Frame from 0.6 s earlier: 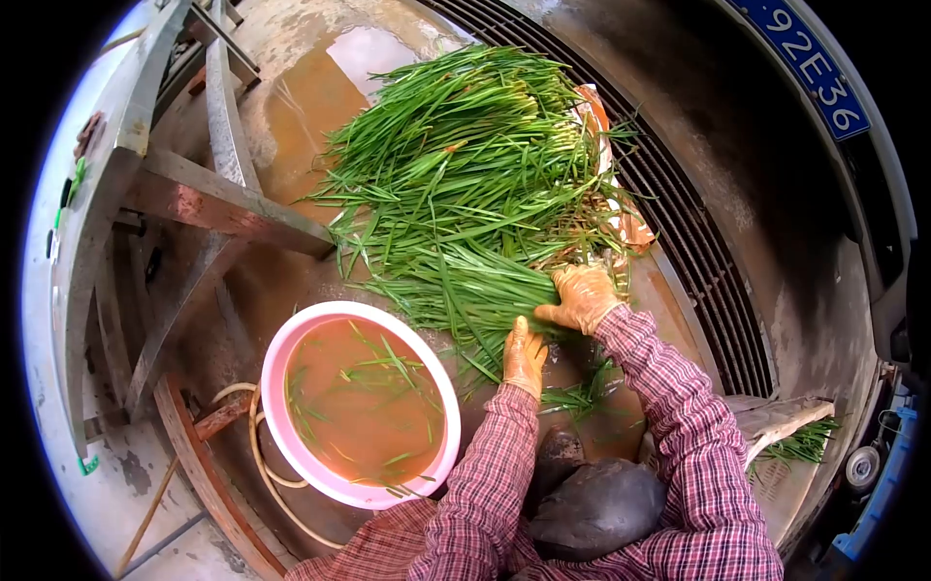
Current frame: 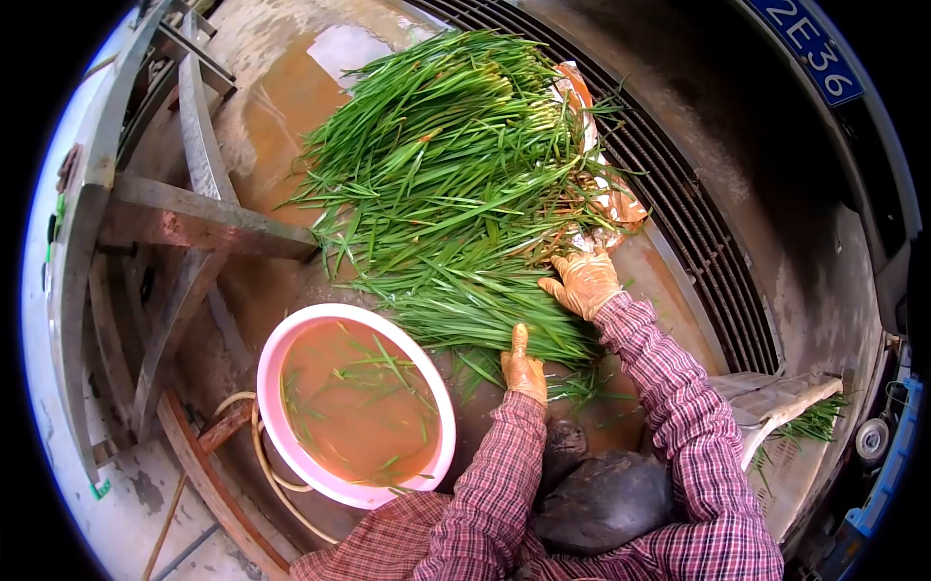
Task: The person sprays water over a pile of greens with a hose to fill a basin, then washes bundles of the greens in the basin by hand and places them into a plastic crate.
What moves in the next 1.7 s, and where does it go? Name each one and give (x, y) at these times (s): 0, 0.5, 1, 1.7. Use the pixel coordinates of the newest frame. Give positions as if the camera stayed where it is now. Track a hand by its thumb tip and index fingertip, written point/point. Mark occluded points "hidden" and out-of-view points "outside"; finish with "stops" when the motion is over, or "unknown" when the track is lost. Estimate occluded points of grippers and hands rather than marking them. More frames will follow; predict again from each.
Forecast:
bundle of long green leaves: (492, 312) (498, 336) (509, 342) (318, 388)
left hand: (518, 324)/(515, 323) (526, 351)/(515, 344) (539, 354)/(534, 347) (349, 405)/(342, 362)
right hand: (541, 277)/(557, 251) (550, 325)/(567, 318) (550, 401)/(572, 347) (401, 430)/(387, 354)

